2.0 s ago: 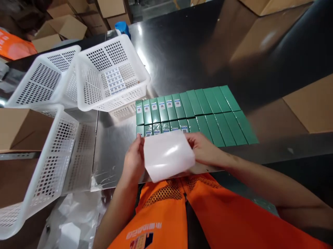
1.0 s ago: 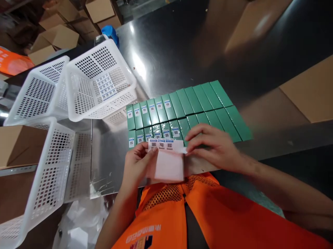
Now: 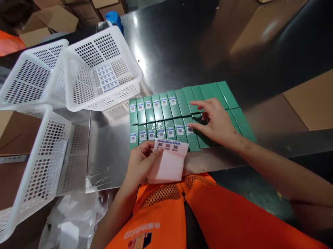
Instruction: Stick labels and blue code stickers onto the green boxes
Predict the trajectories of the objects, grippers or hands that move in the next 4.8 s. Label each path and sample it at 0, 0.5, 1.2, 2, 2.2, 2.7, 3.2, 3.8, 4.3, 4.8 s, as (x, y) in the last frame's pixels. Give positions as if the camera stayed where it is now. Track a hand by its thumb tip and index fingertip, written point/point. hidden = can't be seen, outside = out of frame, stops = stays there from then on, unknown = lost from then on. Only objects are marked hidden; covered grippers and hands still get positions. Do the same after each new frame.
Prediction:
white sticker backing sheet: (168, 161) (165, 164) (161, 165) (169, 165) (169, 167) (172, 162) (183, 162) (181, 160) (183, 158) (185, 155)
blue QR code sticker: (175, 147) (180, 103) (181, 98) stops
blue QR code sticker: (168, 145) (165, 145) (162, 145) (190, 88) (190, 94) stops
blue QR code sticker: (160, 144) (158, 143) (155, 145) (163, 143) (162, 145) (165, 141) (173, 146) (201, 124) stops
left hand: (162, 148)/(161, 148) (160, 148)/(158, 148) (156, 149)/(155, 149) (166, 148)/(162, 151) (164, 149)/(162, 153) (167, 145)/(165, 149) (171, 137)/(168, 152) (168, 142)/(165, 154) (166, 139)/(164, 151) (156, 132)/(169, 143)
right hand: (187, 124)/(188, 107) (185, 101)/(186, 102) (180, 94)/(182, 93) (187, 85)/(190, 88) (187, 89)/(192, 91) (187, 92)/(195, 77) (180, 148)/(176, 149) (197, 117)/(205, 122) (198, 121)/(209, 111) (198, 147)/(185, 144)

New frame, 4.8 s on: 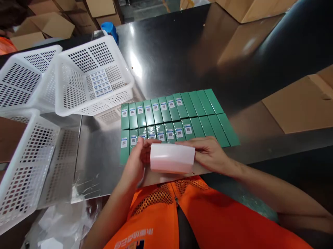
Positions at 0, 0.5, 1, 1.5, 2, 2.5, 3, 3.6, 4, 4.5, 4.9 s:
white sticker backing sheet: (172, 158) (177, 155) (182, 164) (181, 154) (182, 161) (179, 160) (174, 158) stops
blue QR code sticker: hidden hidden (197, 149) (199, 141) (208, 122) (197, 128) stops
blue QR code sticker: hidden hidden (188, 149) (190, 141) (188, 149) (187, 151) (183, 144) (191, 104) (187, 99) stops
blue QR code sticker: hidden hidden (179, 148) (182, 140) (181, 146) (179, 148) (174, 142) (175, 142) (175, 142) (172, 139) (176, 139)
blue QR code sticker: hidden hidden (169, 148) (173, 139) (173, 144) (172, 145) (166, 142) (168, 139) stops
left hand: (144, 135)/(158, 146) (161, 149)/(164, 148) (169, 163)/(169, 145) (173, 145)/(172, 148) (174, 149)/(173, 153) (171, 150)/(171, 155) (169, 143)/(168, 151) (170, 144)/(168, 152) (168, 143)/(169, 151) (166, 141)/(168, 149) (171, 142)/(165, 156)
right hand: (185, 150)/(173, 147) (190, 151)/(179, 146) (202, 151)/(188, 147) (197, 143)/(199, 139) (209, 120)/(211, 116) (195, 125)/(202, 111) (186, 144)/(184, 142) (190, 100)/(194, 101) (184, 98)/(190, 86) (183, 103)/(187, 100) (181, 141)/(179, 145)

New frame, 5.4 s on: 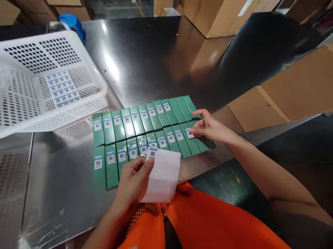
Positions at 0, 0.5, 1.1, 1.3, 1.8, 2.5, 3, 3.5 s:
blue QR code sticker: (152, 152) (152, 153) (171, 106) (177, 97) (174, 105) stops
left hand: (157, 158)/(150, 170) (156, 158)/(151, 170) (156, 163)/(147, 176) (155, 164)/(147, 177) (155, 163)/(147, 176) (144, 158)/(145, 168) (149, 164)/(155, 162) (161, 160)/(156, 146)
right hand: (189, 131)/(194, 117) (179, 136)/(182, 128) (172, 105)/(179, 104) (172, 98)/(179, 92) (172, 106)/(175, 94) (175, 128)/(170, 120) (172, 156)/(161, 150) (187, 160)/(176, 154)

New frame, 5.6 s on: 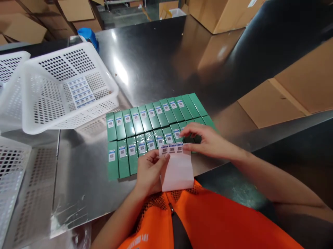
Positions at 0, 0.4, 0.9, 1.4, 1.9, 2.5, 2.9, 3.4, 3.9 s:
blue QR code sticker: (180, 148) (183, 135) (189, 100) stops
blue QR code sticker: (172, 149) (170, 147) (171, 147) (170, 146) (191, 114) (196, 99) stops
blue QR code sticker: (164, 149) (162, 149) (163, 149) (162, 148) (163, 149) (164, 150) (163, 150) (162, 152) (223, 116)
left hand: (173, 152)/(168, 156) (172, 153)/(167, 156) (171, 153)/(168, 155) (170, 153)/(166, 156) (172, 154)/(169, 155) (173, 155)/(169, 155) (170, 155)/(168, 156) (160, 149)/(161, 161) (165, 149)/(167, 154)
right hand: (183, 145)/(182, 137) (186, 136)/(186, 136) (188, 100)/(190, 87) (186, 104)/(191, 92) (193, 112)/(197, 112) (193, 100)/(202, 87) (190, 98)/(198, 86) (170, 152)/(165, 154) (222, 116)/(227, 114)

